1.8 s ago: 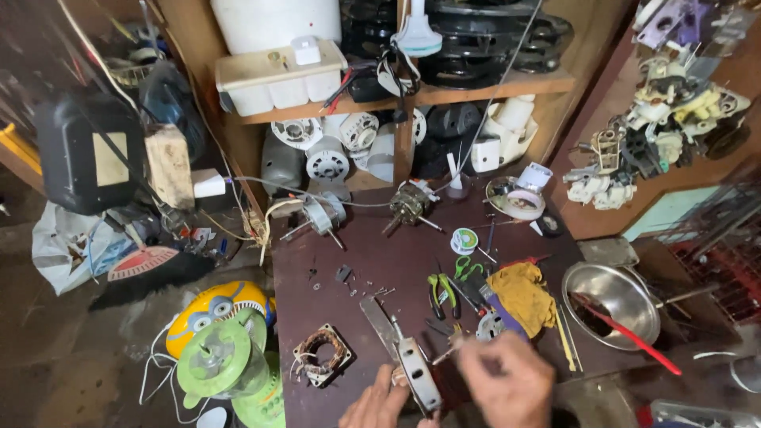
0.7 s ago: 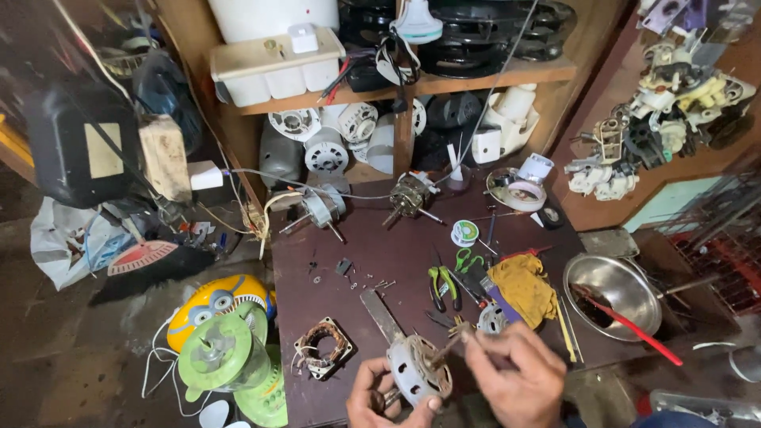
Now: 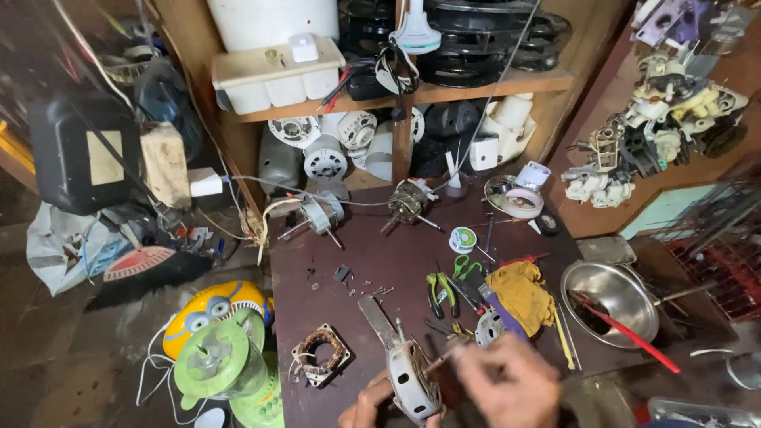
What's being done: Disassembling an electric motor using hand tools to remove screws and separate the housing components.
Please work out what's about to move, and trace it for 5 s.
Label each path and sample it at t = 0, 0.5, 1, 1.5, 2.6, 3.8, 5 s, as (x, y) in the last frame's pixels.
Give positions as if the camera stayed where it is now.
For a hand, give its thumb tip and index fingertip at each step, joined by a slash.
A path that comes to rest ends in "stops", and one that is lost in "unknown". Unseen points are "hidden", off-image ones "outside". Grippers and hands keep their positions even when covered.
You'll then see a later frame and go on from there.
motor housing with rotor shaft: (413, 379) (410, 380) (406, 377) (408, 384) (406, 378) (420, 380) (381, 344)
small brown sandpaper strip: (457, 348) (443, 356) (437, 359) (436, 365) (438, 362) (447, 359) hidden
left hand: (442, 401)/(405, 378) (395, 390)/(392, 377) (404, 395)/(398, 372) (396, 394)/(389, 378) (439, 393)/(398, 378) (432, 404)/(426, 357) (360, 352)/(392, 347)
right hand: (457, 354)/(469, 370) (445, 357)/(459, 376) (435, 351)/(447, 367) (437, 356)/(446, 368) (430, 357)/(446, 384) (449, 352)/(463, 371) (447, 337)/(448, 321)

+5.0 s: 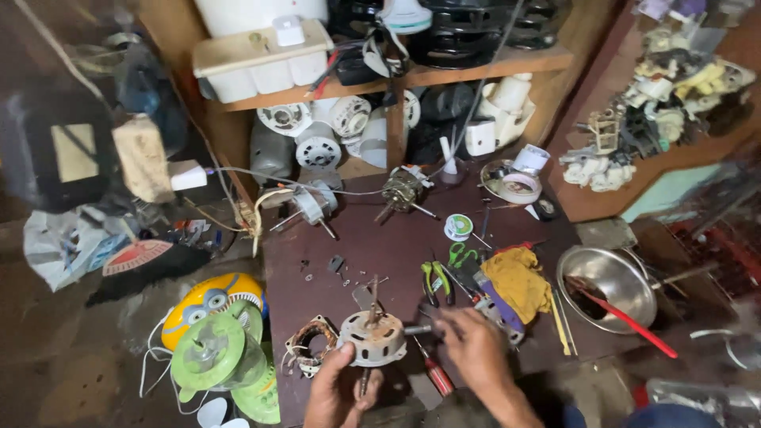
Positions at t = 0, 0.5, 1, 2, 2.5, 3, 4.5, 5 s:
motor housing with rotor shaft: (372, 338) (383, 350) (392, 361) (400, 356) (392, 353) (398, 354) (372, 353) (375, 420)
red toothbrush: (627, 320) (612, 299) (591, 341) (453, 364) (476, 342) (448, 358) (617, 323) (617, 323)
flat metal file: (416, 380) (416, 380) (416, 380) (416, 380) (416, 380) (416, 380) (416, 380) (404, 317)
right hand: (440, 328)/(440, 312) (615, 314)/(621, 306) (594, 357)/(581, 350) (477, 385)/(469, 373) (496, 363)/(488, 347) (471, 378)/(458, 362) (425, 371)/(420, 354) (423, 343)/(424, 336)

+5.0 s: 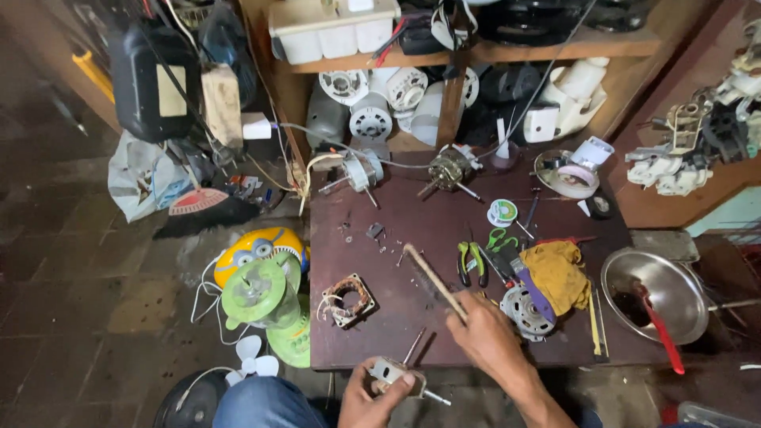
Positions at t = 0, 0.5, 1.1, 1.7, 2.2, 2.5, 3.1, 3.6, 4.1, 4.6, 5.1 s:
motor housing with rotor shaft: (396, 376) (406, 392) (405, 393) (405, 393) (407, 392) (405, 391) (405, 391) (402, 390) (402, 390) (400, 392) (409, 394)
flat metal file: (438, 285) (467, 354) (434, 356) (453, 357) (439, 358) (448, 368) (470, 371) (449, 364) (464, 369) (447, 367) (422, 375)
left hand: (409, 374)/(389, 366) (412, 389)/(396, 378) (433, 401)/(390, 377) (434, 401)/(390, 377) (431, 399)/(387, 366) (432, 398)/(389, 380) (432, 391)/(390, 387) (432, 393)/(388, 376) (431, 389)/(391, 388) (429, 394)/(387, 386) (431, 408)/(386, 368)
right hand: (451, 314)/(453, 309) (496, 389)/(494, 354) (448, 394)/(446, 368) (474, 395)/(473, 371) (455, 398)/(453, 372) (473, 408)/(463, 389) (491, 406)/(486, 385) (469, 406)/(461, 383) (483, 410)/(480, 387) (466, 408)/(459, 390) (450, 418)/(440, 393)

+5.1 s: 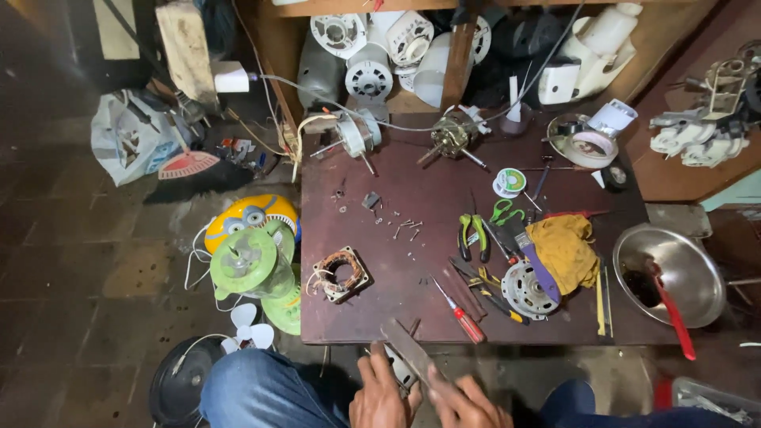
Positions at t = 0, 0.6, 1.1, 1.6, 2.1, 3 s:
flat metal file: (413, 354) (410, 352) (414, 330) (420, 343) (407, 350) (420, 354)
left hand: (421, 382)/(376, 343) (421, 383)/(379, 352) (416, 382)/(380, 360) (424, 384)/(378, 352) stops
right hand: (441, 395)/(431, 371) (436, 393)/(421, 374) (431, 364)/(429, 340) (432, 373)/(432, 360) (433, 390)/(422, 369) (436, 382)/(425, 366)

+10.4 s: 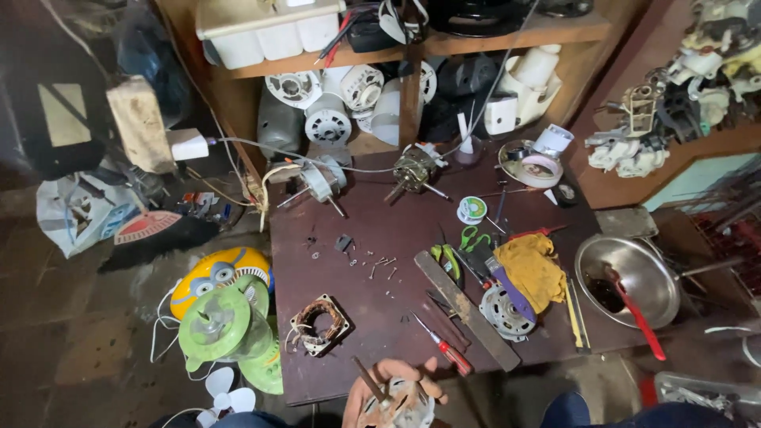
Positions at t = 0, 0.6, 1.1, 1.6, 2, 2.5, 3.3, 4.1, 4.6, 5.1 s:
motor housing with rotor shaft: (398, 405) (419, 371) (357, 346) (366, 354) (371, 357) (405, 375) (417, 382) (419, 382) (420, 382) (417, 389)
small brown sandpaper strip: (447, 323) (447, 323) (447, 323) (447, 323) (430, 320) (437, 385) (442, 371) (450, 387) (449, 372) (454, 393)
left hand: (351, 422)/(413, 369) (393, 385)/(417, 339) (352, 373)/(361, 324) (365, 387)/(363, 321) (369, 382)/(375, 321) (408, 392)/(394, 340) (420, 396)/(407, 349) (429, 398)/(401, 359) (412, 391)/(411, 351) (430, 405)/(413, 360)

